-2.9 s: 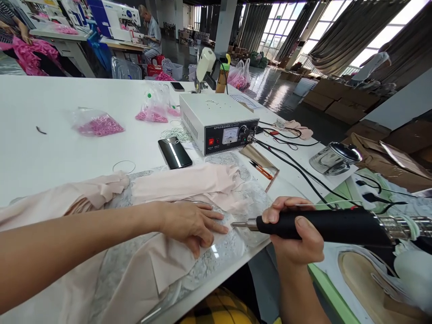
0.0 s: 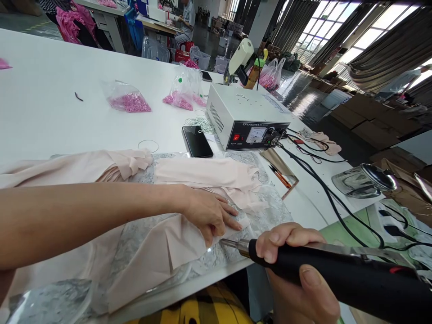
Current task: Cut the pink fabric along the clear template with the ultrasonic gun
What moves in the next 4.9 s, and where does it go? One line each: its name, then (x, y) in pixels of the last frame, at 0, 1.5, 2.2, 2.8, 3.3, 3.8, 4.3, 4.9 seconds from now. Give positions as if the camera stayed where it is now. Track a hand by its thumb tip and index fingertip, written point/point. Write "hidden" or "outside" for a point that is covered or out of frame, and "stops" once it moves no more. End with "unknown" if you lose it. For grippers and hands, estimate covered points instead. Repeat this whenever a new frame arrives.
black ultrasonic gun: (337, 270) (362, 265) (359, 263) (332, 252) (339, 250) (333, 244) (323, 238) (323, 239)
pale pink garment piece with cutouts: (145, 259) (104, 244) (103, 253) (106, 244) (108, 248) (119, 238) (114, 233) (111, 230)
left hand: (208, 248)/(203, 236) (220, 265)/(226, 250) (189, 281)/(203, 263) (201, 230)/(204, 236) (199, 260)/(211, 251) (202, 255)/(215, 246) (206, 247)/(210, 244) (203, 248)/(207, 243)
right hand: (306, 262)/(294, 246) (359, 260)/(345, 240) (336, 253)/(320, 235) (311, 242)/(297, 225) (315, 242)/(304, 226) (311, 236)/(300, 221) (302, 229)/(290, 216) (302, 231)/(290, 217)

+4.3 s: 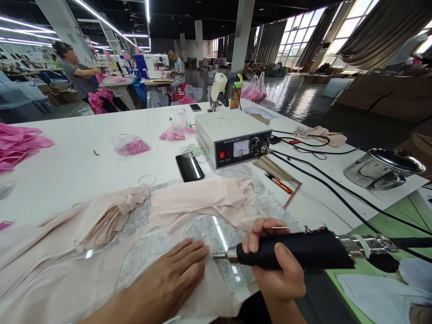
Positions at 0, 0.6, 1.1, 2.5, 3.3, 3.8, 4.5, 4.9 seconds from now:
black ultrasonic gun: (302, 251) (301, 253) (293, 252) (279, 246) (286, 244) (288, 245) (295, 254) (302, 258)
pale pink garment piece with cutouts: (109, 268) (108, 266) (100, 277) (100, 278) (104, 274) (104, 275) (105, 274) (108, 272)
left hand: (199, 275)/(206, 272) (196, 277)/(203, 272) (198, 278)/(203, 274) (197, 275)/(206, 271) (200, 272)/(213, 266) (202, 273)/(215, 268) stops
right hand: (281, 244)/(267, 230) (280, 245)/(267, 231) (274, 243)/(265, 228) (256, 238)/(251, 231) (259, 236)/(254, 227) (261, 236)/(255, 226) (269, 250)/(260, 237) (281, 253)/(268, 239)

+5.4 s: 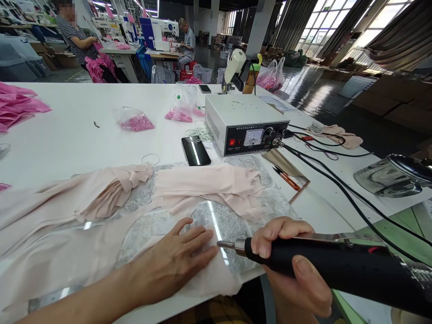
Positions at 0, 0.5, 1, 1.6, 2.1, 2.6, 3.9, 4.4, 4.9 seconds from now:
black ultrasonic gun: (331, 261) (347, 273) (353, 285) (377, 305) (377, 307) (378, 309) (392, 317) outside (392, 315)
pale pink garment piece with cutouts: (108, 245) (110, 248) (111, 248) (115, 241) (116, 253) (115, 251) (116, 254) (120, 263) (115, 260)
left hand: (203, 257)/(218, 251) (204, 258)/(220, 255) (203, 261)/(221, 257) (198, 244)/(216, 241) (210, 264)/(222, 254) (214, 269)/(223, 259) (218, 285)/(228, 267) (220, 286)/(232, 269) (229, 292)/(238, 270)
right hand: (299, 256)/(287, 240) (325, 269)/(305, 248) (320, 278)/(302, 257) (368, 305)/(336, 272) unknown

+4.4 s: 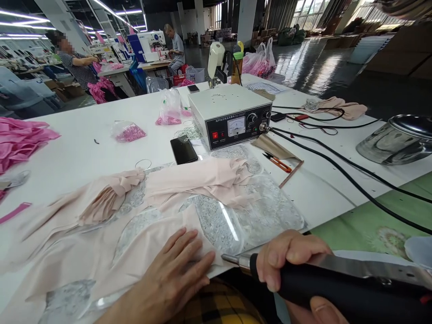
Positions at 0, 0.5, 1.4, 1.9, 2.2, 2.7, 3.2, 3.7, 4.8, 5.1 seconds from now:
black ultrasonic gun: (341, 290) (326, 279) (299, 261) (284, 231) (282, 228) (279, 226) (281, 227) (314, 247) (307, 261) (297, 257)
left hand: (203, 273)/(214, 256) (215, 279)/(222, 257) (220, 286)/(223, 258) (220, 284)/(225, 257) (219, 286)/(225, 257) (223, 288)/(227, 256) (227, 297)/(228, 257) (231, 305)/(230, 255) stops

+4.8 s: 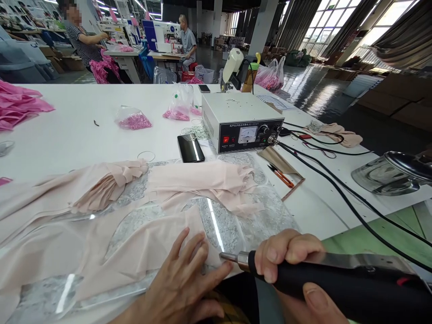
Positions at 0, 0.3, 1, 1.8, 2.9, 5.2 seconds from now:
black ultrasonic gun: (339, 282) (325, 275) (332, 274) hidden (286, 292) outside
pale pink garment piece with cutouts: (96, 246) (97, 245) (95, 244) (89, 265) (80, 263) outside
left hand: (226, 315)/(233, 264) (226, 316)/(232, 264) (214, 299)/(223, 269) (139, 242)/(141, 242) (193, 286)/(206, 275) (4, 309)/(51, 295)
right hand: (314, 285)/(297, 264) (301, 276)/(284, 253) (304, 264)/(289, 247) unknown

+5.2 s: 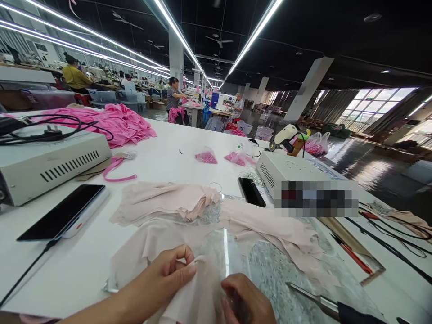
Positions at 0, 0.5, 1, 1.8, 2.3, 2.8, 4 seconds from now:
pale pink garment piece with cutouts: (179, 274) (170, 278) (174, 281) (175, 245) (172, 242) (178, 250) (155, 198)
left hand: (205, 262)/(189, 270) (190, 249)/(177, 258) (180, 263)/(168, 272) (157, 233)/(139, 237) (159, 229)/(146, 236) (179, 236)/(187, 228) (201, 200)/(202, 198)

